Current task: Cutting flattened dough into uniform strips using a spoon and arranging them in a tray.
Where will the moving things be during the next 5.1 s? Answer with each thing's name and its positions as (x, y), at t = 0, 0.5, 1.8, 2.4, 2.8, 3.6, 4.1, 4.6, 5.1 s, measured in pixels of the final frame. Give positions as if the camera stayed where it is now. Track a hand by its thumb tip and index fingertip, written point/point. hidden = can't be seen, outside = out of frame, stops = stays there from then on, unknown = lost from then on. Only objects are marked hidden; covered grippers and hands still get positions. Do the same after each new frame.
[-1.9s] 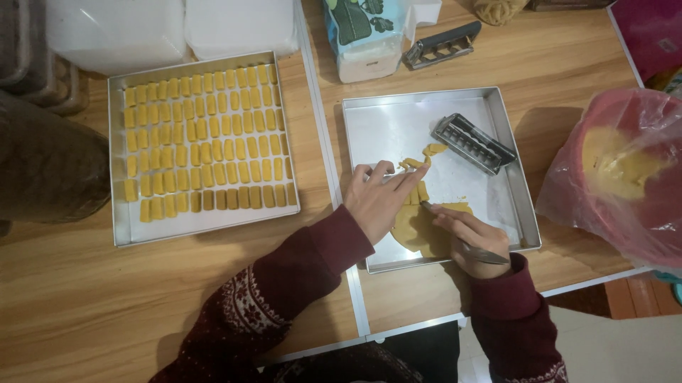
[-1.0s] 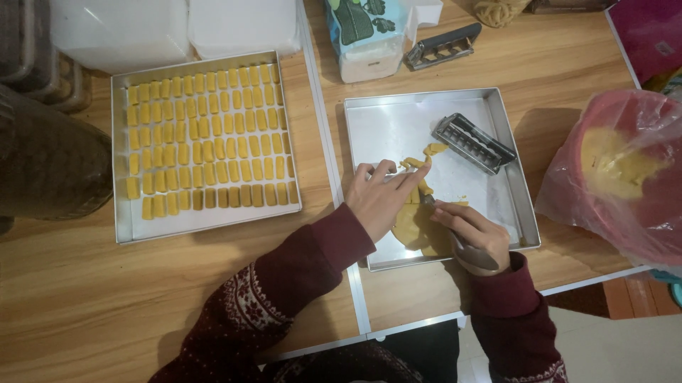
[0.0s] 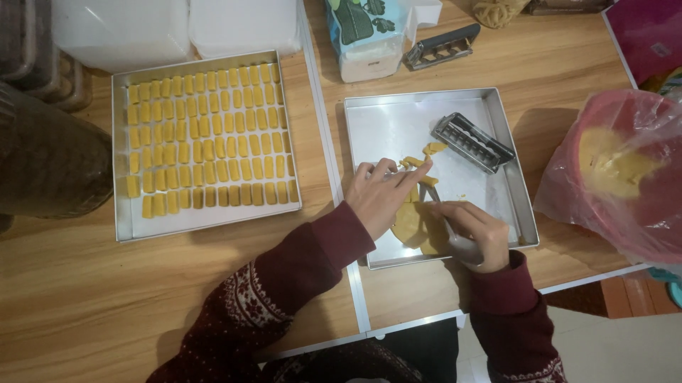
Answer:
metal spoon: (451, 229) (495, 216) (494, 215) (492, 213) (500, 212) (492, 215) (498, 215) (498, 215) (488, 227)
yellow dough strip: (428, 181) (433, 175) (423, 207) (422, 208) (435, 208) (424, 222) (446, 245) (447, 246) (443, 271)
left hand: (391, 197)/(428, 166) (422, 197)/(418, 161) (434, 218)/(433, 202) (438, 226)/(440, 199) (429, 216)/(432, 198) (442, 230)/(438, 215) (450, 271)/(466, 231) (443, 265)/(459, 236) (432, 296)/(469, 256)
right hand: (434, 241)/(432, 211) (462, 203)/(460, 195) (459, 212)/(453, 204) (470, 200)/(449, 208) (503, 194)/(468, 205) (485, 193)/(456, 213) (499, 189)/(472, 219) (499, 191)/(473, 219) (491, 205)/(466, 234)

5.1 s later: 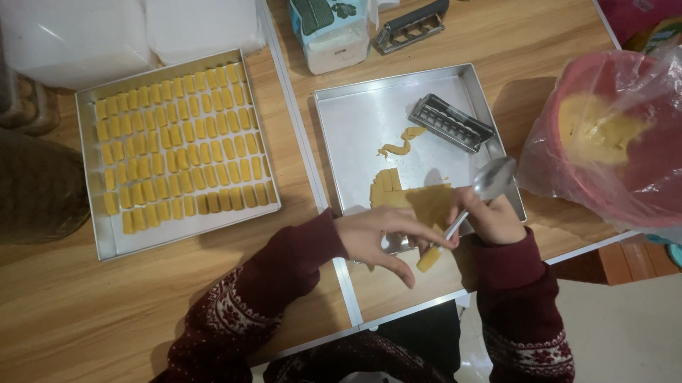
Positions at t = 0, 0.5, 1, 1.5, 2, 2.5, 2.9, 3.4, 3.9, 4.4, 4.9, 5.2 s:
metal spoon: (469, 210) (463, 215) (490, 190) (477, 191) (474, 192) (478, 188) (493, 187) (488, 187) (484, 191) stops
yellow dough strip: (428, 259) (423, 264) (427, 203) (409, 195) (410, 204) (411, 196) (405, 198) (255, 187) (103, 210) (107, 213) (108, 226) (112, 225)
left hand: (412, 286)/(448, 242) (413, 289)/(442, 260) (428, 232)/(428, 180) (418, 204)/(420, 185) (426, 217)/(428, 193) (420, 209)/(422, 183) (418, 208)/(416, 188) (274, 200)/(262, 176) (108, 214)/(97, 209) (117, 215)/(100, 218) (105, 242)/(100, 208) (90, 233)/(107, 213)
right hand: (470, 188)/(449, 219) (458, 197)/(442, 222) (495, 168)/(473, 187) (476, 171)/(456, 185) (475, 173)/(453, 188) (484, 169)/(461, 183) (496, 171)/(482, 181) (503, 164)/(494, 186) (498, 165)/(481, 190) stops

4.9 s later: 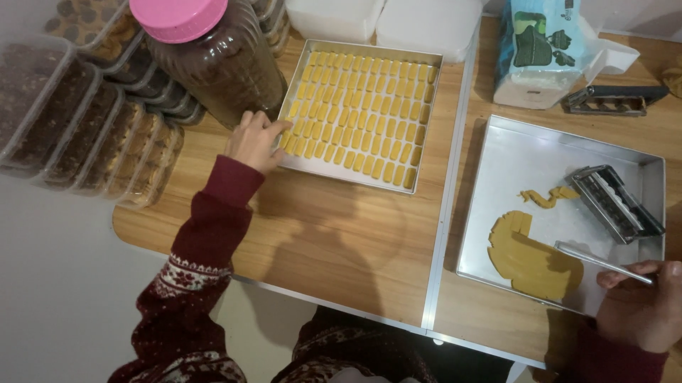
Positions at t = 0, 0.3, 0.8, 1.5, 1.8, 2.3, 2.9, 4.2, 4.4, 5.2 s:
metal spoon: (637, 276) (639, 278) (638, 277) (639, 276) (639, 278) (640, 277) (640, 278) (641, 276) (641, 277) (661, 266)
left hand: (277, 150)/(288, 124) (270, 138)/(287, 131) (278, 146)/(274, 130) (266, 136)/(272, 137) (281, 160)/(277, 135) (275, 152)/(284, 136) (282, 156)/(285, 139) (272, 149)/(286, 149) (272, 154)/(285, 152) (453, 171)/(477, 171)
right hand: (665, 259)/(642, 277) (669, 260)/(644, 276) (670, 261)/(640, 277) (674, 259)/(645, 277) (672, 260)/(647, 277) (673, 259)/(642, 277) (669, 261)/(644, 278) (671, 257)/(644, 276) (671, 259)/(645, 276) (630, 249)/(626, 253)

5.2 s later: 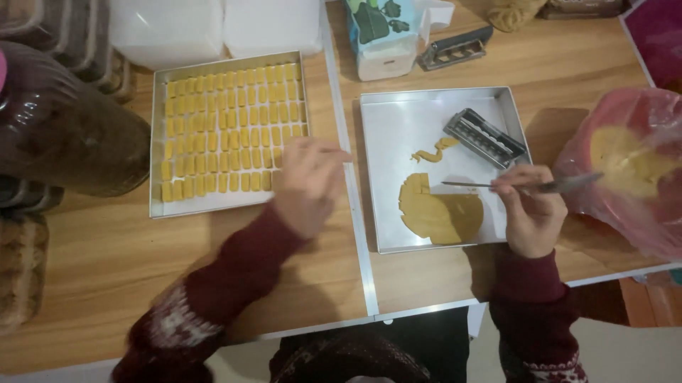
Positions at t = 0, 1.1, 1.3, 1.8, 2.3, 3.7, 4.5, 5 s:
metal spoon: (522, 187) (465, 187) (463, 187) (459, 186) (457, 191) (455, 201) stops
left hand: (329, 168)/(349, 160) (398, 190)/(418, 176) (398, 191)/(419, 174) (400, 188)/(421, 171) (400, 188)/(420, 173) (397, 193)/(418, 171) (398, 195)/(418, 170) (401, 199)/(418, 160)
right hand: (498, 181)/(496, 186) (450, 182)/(442, 192) (449, 182)/(440, 193) (449, 182)/(439, 193) (452, 187)/(436, 191) (450, 197)/(434, 194) (453, 199)/(441, 192) (449, 205)/(438, 198)

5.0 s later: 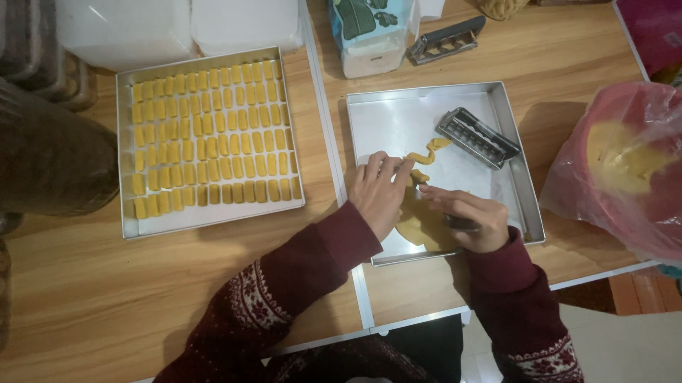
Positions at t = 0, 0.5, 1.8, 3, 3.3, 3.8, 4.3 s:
metal spoon: (448, 213) (485, 216) (485, 197) (474, 202) (474, 202) (484, 194) (478, 195)
yellow dough strip: (419, 177) (422, 175) (422, 197) (412, 209) (412, 208) (426, 202) (420, 202)
left hand: (391, 206)/(407, 165) (395, 189)/(410, 138) (433, 209)/(442, 183) (431, 214)/(437, 202) (430, 213)/(435, 201) (427, 210)/(435, 192) (428, 211)/(436, 194)
right hand: (442, 215)/(430, 208) (463, 216)/(452, 210) (500, 182)/(495, 175) (481, 184)/(478, 176) (482, 184)/(482, 171) (497, 175)/(504, 160) (488, 178)/(493, 164)

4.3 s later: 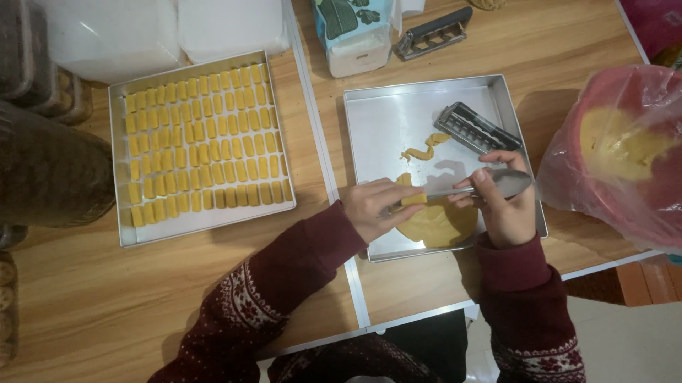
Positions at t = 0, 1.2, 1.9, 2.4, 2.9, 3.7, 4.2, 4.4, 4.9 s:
metal spoon: (470, 189) (462, 193) (476, 187) (466, 199) (462, 200) (465, 190) (461, 191) (465, 189) (471, 187)
yellow dough strip: (413, 199) (409, 203) (423, 196) (430, 238) (426, 241) (412, 202) (407, 201) (410, 198) (413, 196)
left hand: (418, 207)/(425, 190) (420, 210)/(426, 195) (417, 209)/(422, 189) (424, 260)/(443, 221) (424, 258)/(437, 232) (421, 213)/(425, 189) (418, 208)/(421, 190) stops
right hand: (479, 171)/(484, 157) (469, 177)/(470, 163) (487, 164)/(487, 161) (462, 176)/(468, 164) (458, 181)/(460, 169) (472, 175)/(472, 170) (469, 179)/(467, 173) (474, 175)/(473, 168) (484, 172)/(482, 164)

